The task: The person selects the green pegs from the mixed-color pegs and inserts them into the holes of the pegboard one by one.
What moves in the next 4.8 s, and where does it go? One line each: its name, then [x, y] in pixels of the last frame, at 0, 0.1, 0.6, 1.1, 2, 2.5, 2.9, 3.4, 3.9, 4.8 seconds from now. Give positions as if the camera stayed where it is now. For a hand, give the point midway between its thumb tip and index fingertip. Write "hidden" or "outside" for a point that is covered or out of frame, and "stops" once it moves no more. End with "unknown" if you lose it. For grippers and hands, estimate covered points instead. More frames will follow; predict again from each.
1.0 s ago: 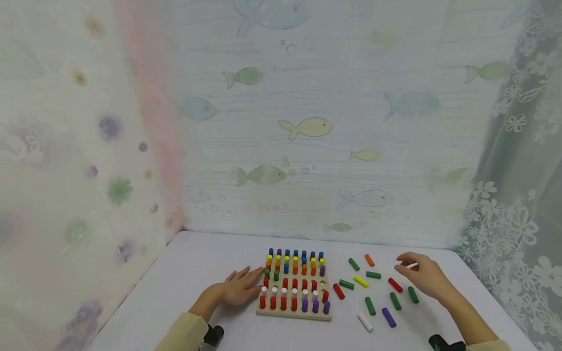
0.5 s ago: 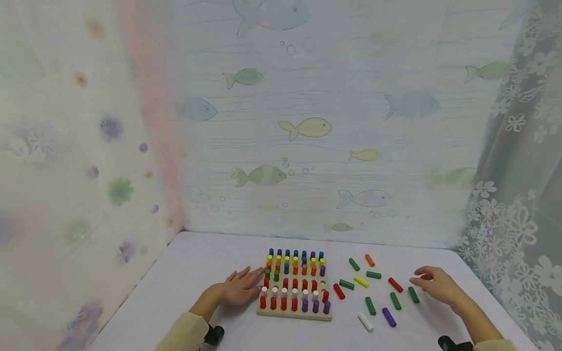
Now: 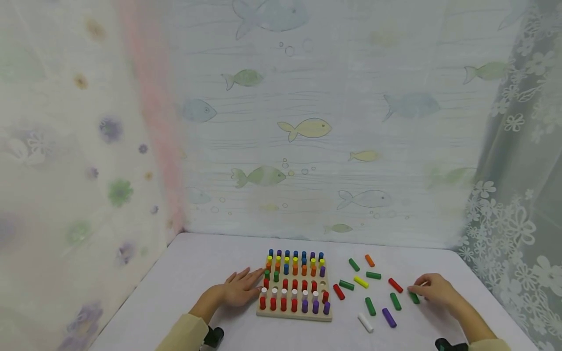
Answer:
green cylindrical peg: [413, 296] [413, 296] [414, 298] [410, 294] [392, 277] [376, 273] [362, 271] [350, 270] [336, 267] [309, 268]

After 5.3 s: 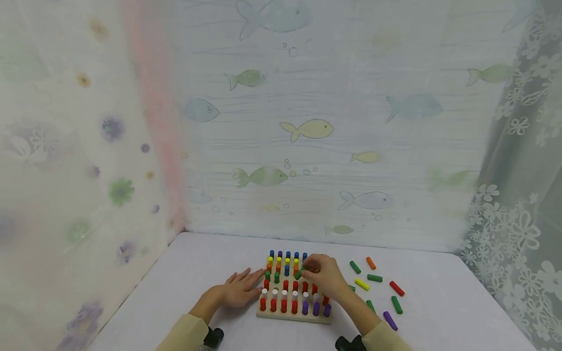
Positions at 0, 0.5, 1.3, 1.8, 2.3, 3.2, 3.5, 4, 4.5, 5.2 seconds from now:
green cylindrical peg: [299, 274] [294, 274] [289, 275] stops
right hand: [299, 270] [293, 270] [285, 273] [283, 275] [282, 276] [302, 279] [310, 277] [334, 271] [359, 271] [374, 275]

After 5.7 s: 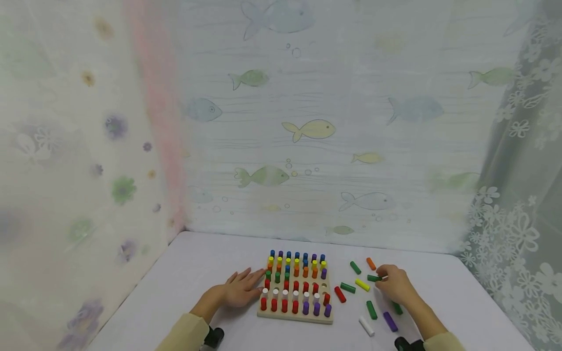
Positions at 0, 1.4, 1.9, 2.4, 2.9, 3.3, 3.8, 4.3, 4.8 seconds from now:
green cylindrical peg: [374, 278] [370, 278] [371, 279] [369, 274] [351, 271] [337, 271] [320, 271] [307, 273] [302, 275]
right hand: [373, 278] [370, 280] [369, 280] [364, 277] [347, 273] [334, 271] [317, 269] [304, 271] [298, 274]

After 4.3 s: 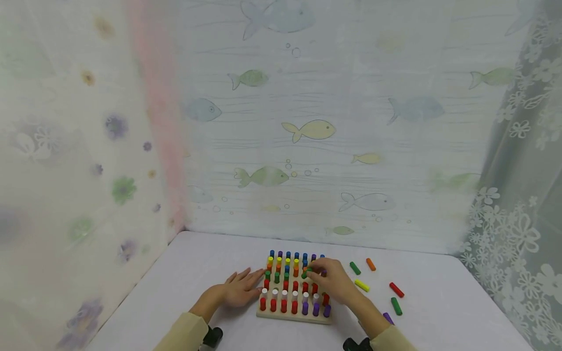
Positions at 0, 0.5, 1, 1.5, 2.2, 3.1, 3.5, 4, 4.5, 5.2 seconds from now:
green cylindrical peg: [306, 273] [301, 275] [298, 276] stops
right hand: [304, 272] [297, 274] [293, 278] [292, 279] [296, 276] [327, 271] [348, 265] [356, 263] [355, 266] [350, 271]

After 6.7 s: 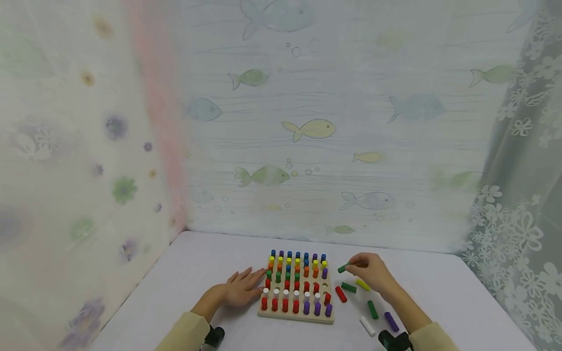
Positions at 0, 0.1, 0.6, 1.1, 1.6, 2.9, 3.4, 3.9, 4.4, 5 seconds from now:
green cylindrical peg: [343, 268] [342, 269] [327, 274] [316, 276] [309, 276] stops
right hand: [344, 267] [341, 267] [327, 270] [314, 272] [306, 273] [307, 274] [329, 271] [347, 278] [350, 288] [350, 290]

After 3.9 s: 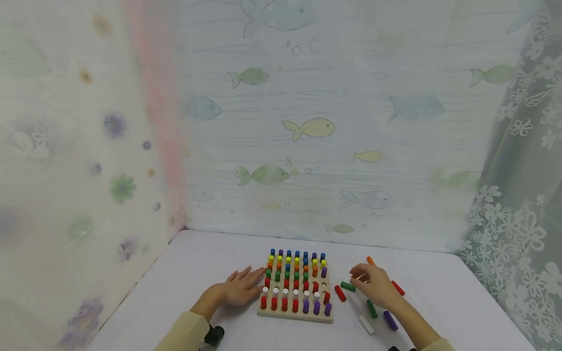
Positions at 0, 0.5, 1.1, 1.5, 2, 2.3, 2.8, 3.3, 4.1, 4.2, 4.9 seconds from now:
green cylindrical peg: [348, 287] [348, 287] [347, 286] [347, 284] [348, 284] [349, 282] [343, 278] [330, 278] [319, 278] stops
right hand: [347, 278] [350, 288] [350, 289] [348, 289] [349, 287] [350, 284] [346, 277] [332, 274] [316, 277] stops

